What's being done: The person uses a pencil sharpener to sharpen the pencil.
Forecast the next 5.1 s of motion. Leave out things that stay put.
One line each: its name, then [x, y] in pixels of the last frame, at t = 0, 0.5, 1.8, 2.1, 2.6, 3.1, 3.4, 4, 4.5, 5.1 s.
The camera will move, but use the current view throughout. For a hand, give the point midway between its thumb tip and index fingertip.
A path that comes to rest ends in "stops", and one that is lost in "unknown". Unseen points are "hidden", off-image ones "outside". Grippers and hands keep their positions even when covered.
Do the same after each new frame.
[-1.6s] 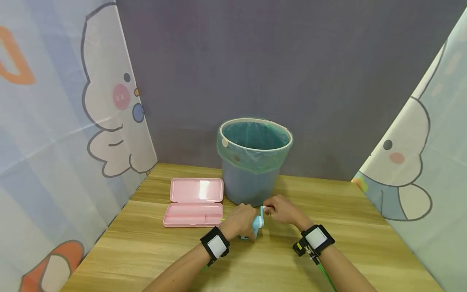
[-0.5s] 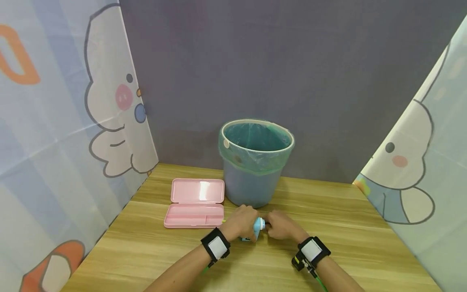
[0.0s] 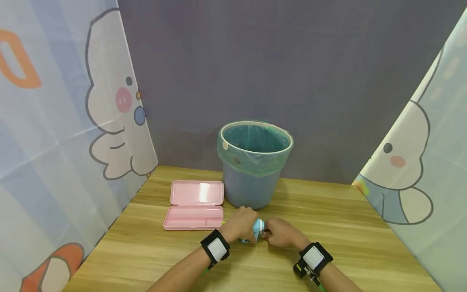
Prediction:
left hand: [254, 241] [254, 240] [254, 240] [254, 241] [254, 240] [254, 241] [255, 241] [254, 241] [254, 242] [260, 224]
right hand: [268, 241] [268, 249] [274, 243] [273, 240] [272, 233] [268, 220] [267, 224] [268, 243] [268, 248] [266, 231]

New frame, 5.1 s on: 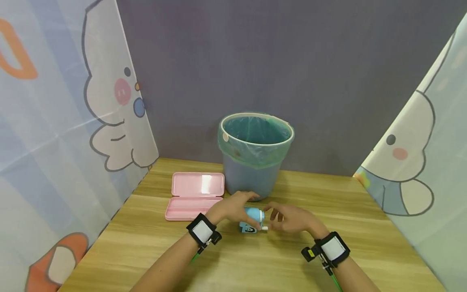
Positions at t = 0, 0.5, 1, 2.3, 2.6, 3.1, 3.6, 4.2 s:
short blue pencil: hidden [231, 212] [233, 211] [231, 212] [230, 212] [206, 203] [204, 192] [195, 181]
left hand: [260, 216] [239, 219] [236, 216] [228, 215] [227, 215] [201, 208] [204, 199] [191, 187]
right hand: [265, 223] [247, 217] stops

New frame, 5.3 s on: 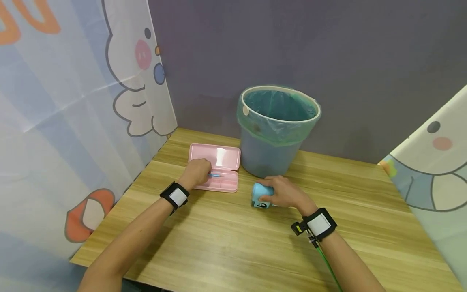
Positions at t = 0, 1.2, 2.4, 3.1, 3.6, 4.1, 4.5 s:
blue hand-crank pencil sharpener: hidden [264, 196] [272, 193] [269, 191] [269, 190] [272, 189] [273, 190]

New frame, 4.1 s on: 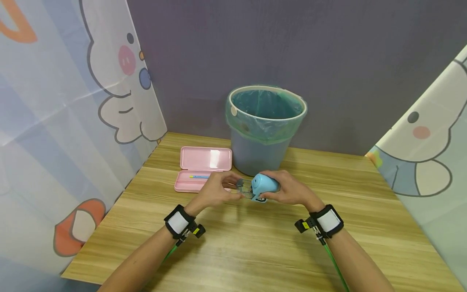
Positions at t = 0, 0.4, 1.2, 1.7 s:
blue hand-crank pencil sharpener: [263, 187] [264, 188] [272, 191] [274, 194]
clear shavings drawer: [244, 188] [243, 188] [232, 164] [235, 123]
left hand: [244, 192] [241, 191] [226, 164] [226, 124]
right hand: [259, 189] [260, 190] [269, 191] [269, 196]

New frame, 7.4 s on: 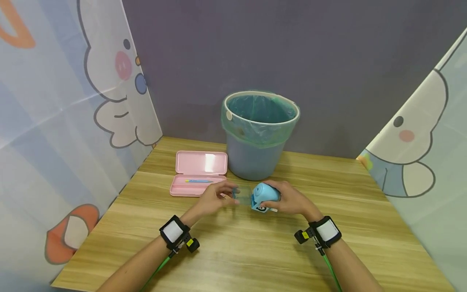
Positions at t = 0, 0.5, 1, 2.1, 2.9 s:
blue hand-crank pencil sharpener: [264, 197] [264, 198] [262, 198] [254, 199] [254, 204]
left hand: [237, 197] [240, 201] [242, 200] [248, 205] [249, 211]
right hand: [260, 199] [259, 200] [257, 200] [249, 202] [248, 207]

